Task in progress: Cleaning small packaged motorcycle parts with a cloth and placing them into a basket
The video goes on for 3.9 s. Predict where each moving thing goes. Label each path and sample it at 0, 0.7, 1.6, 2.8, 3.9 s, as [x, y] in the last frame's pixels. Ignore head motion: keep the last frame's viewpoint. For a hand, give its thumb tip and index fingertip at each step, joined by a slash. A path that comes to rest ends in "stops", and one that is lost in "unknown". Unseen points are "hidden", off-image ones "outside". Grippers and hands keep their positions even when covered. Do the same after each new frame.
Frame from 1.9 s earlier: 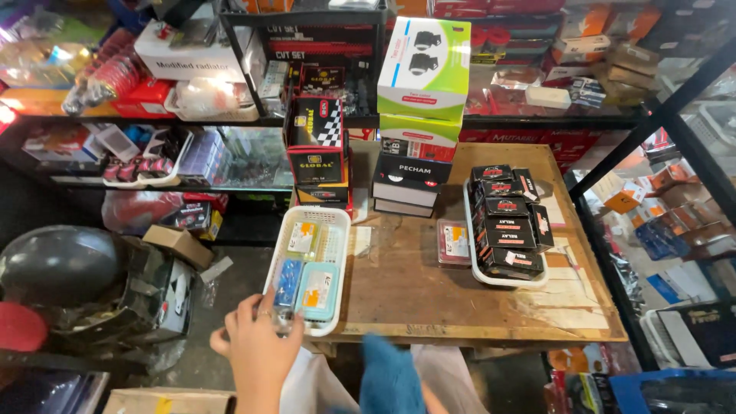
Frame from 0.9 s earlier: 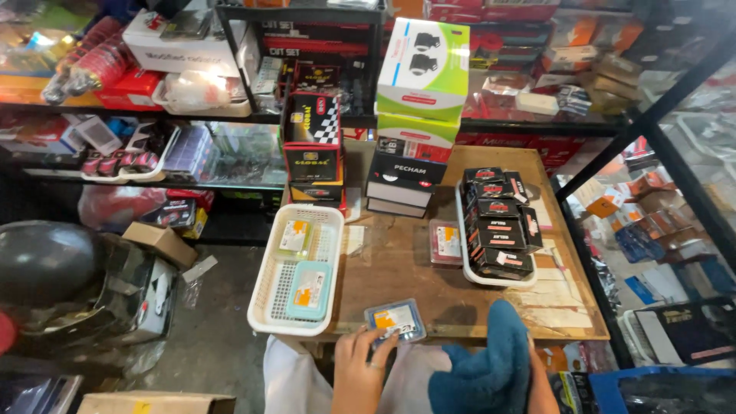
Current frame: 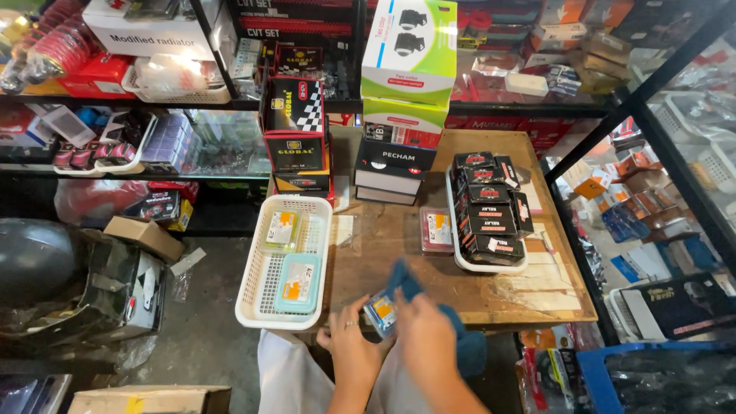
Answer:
blue cleaning cloth: [431, 316] [405, 331] [405, 330] [443, 361] [403, 356]
clear plastic case of blue parts: [384, 313] [386, 313] [385, 315] [418, 347] [373, 340]
left hand: [386, 335]/[368, 302] [391, 333]/[366, 303] [390, 337]/[368, 306] [431, 359]/[404, 311] [338, 331]/[377, 300]
right hand: [394, 319]/[393, 302] [405, 314]/[402, 294] [409, 338]/[406, 321] [428, 318]/[421, 317] [413, 358]/[404, 344]

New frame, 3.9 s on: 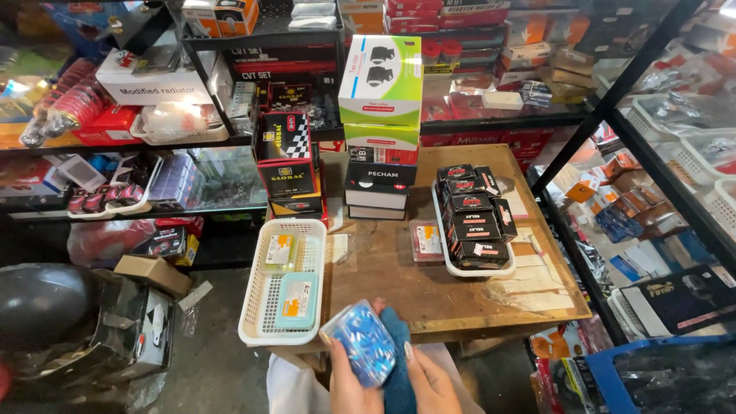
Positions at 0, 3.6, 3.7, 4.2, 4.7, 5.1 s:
blue cleaning cloth: [398, 362] [438, 360] [441, 363] [410, 328] [397, 337] [394, 320]
clear plastic case of blue parts: [361, 343] [422, 231] stops
clear plastic case of yellow parts: [279, 251] [377, 323] [384, 330] [380, 328] [390, 316] [383, 319]
left hand: [329, 338]/[366, 307] [384, 353]/[347, 294] [393, 357]/[355, 305] [393, 352]/[349, 302] [393, 351]/[338, 299] [392, 353]/[343, 299]
right hand: [407, 363]/[399, 351] [465, 363]/[465, 347] [468, 350]/[469, 337] [405, 351]/[393, 321] [406, 364]/[383, 330] [398, 355]/[375, 318]

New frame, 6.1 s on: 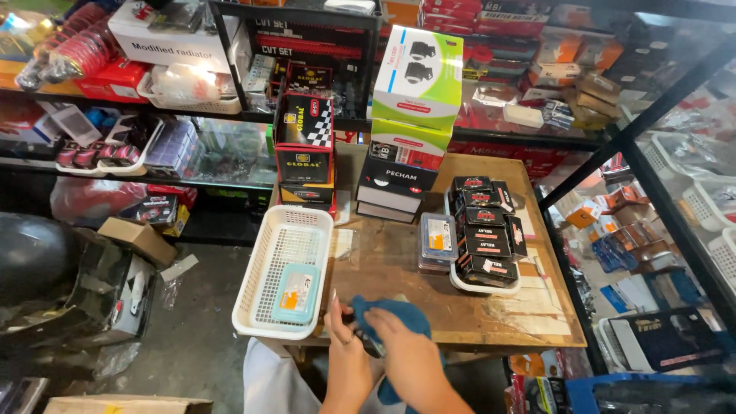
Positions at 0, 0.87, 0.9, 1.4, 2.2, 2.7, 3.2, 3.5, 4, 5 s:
blue cleaning cloth: [398, 320] [414, 320] [407, 317] [402, 317] [416, 351] [405, 335] [400, 333] [409, 316] [410, 314] [404, 316]
clear plastic case of yellow parts: [370, 331] [391, 332] [387, 333] [378, 330] [394, 323] [387, 331] [403, 314] [385, 331] [383, 328] [379, 329]
left hand: [391, 350]/[334, 300] [396, 363]/[344, 309] [397, 364]/[344, 308] [384, 349]/[345, 304] [400, 363]/[352, 306] [395, 362]/[352, 306] [377, 352]/[352, 306] [394, 359]/[353, 304] [376, 353]/[349, 302] [388, 357]/[347, 306]
right hand: [386, 349]/[374, 315] [411, 355]/[406, 319] [404, 358]/[396, 320] [390, 350]/[373, 316] [422, 362]/[420, 332] [411, 356]/[402, 320] [392, 365]/[369, 323] [405, 357]/[388, 309] [389, 342]/[393, 305] [384, 352]/[390, 313]

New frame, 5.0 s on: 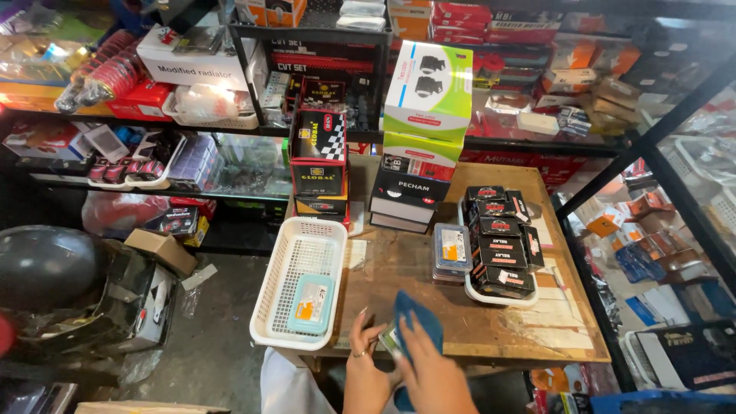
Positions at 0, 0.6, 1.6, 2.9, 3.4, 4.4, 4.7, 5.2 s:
blue cleaning cloth: [419, 325] [411, 348] [433, 349] [421, 328] [418, 323] [422, 321] [428, 374] [448, 366]
clear plastic case of yellow parts: [393, 338] [419, 327] [414, 338] [398, 343] [398, 345] [400, 340] [415, 333] [417, 344]
left hand: [403, 367]/[361, 314] [400, 365]/[366, 315] [422, 375]/[414, 337] [394, 370]/[391, 331] [403, 375]/[391, 336] [402, 371]/[391, 328] [419, 358]/[401, 327] [411, 365]/[402, 324]
right hand: [399, 361]/[405, 323] [398, 387]/[401, 347] [433, 381]/[433, 339] [401, 374]/[418, 333] [406, 356]/[421, 316] [409, 354]/[426, 314] [440, 338]/[430, 324] [475, 352]/[465, 320]

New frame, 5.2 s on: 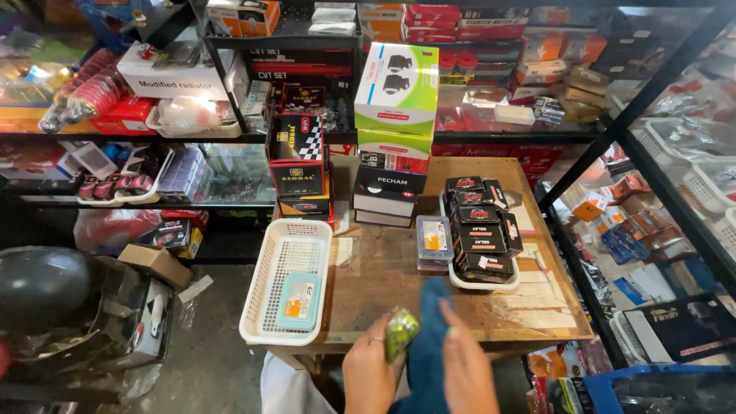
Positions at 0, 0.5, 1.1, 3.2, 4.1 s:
blue cleaning cloth: [428, 351] [416, 354] [423, 353] [413, 333] [403, 340]
clear plastic case of yellow parts: [400, 334] [398, 342] [396, 357] [370, 349] [382, 366]
left hand: [396, 354]/[385, 315] [400, 366]/[389, 320] [407, 376]/[388, 341] [380, 374]/[334, 321] [388, 356]/[363, 323]
right hand: [451, 334]/[443, 306] [426, 353]/[414, 315] [435, 355]/[411, 309] [424, 367]/[417, 322] [404, 350]/[410, 354]

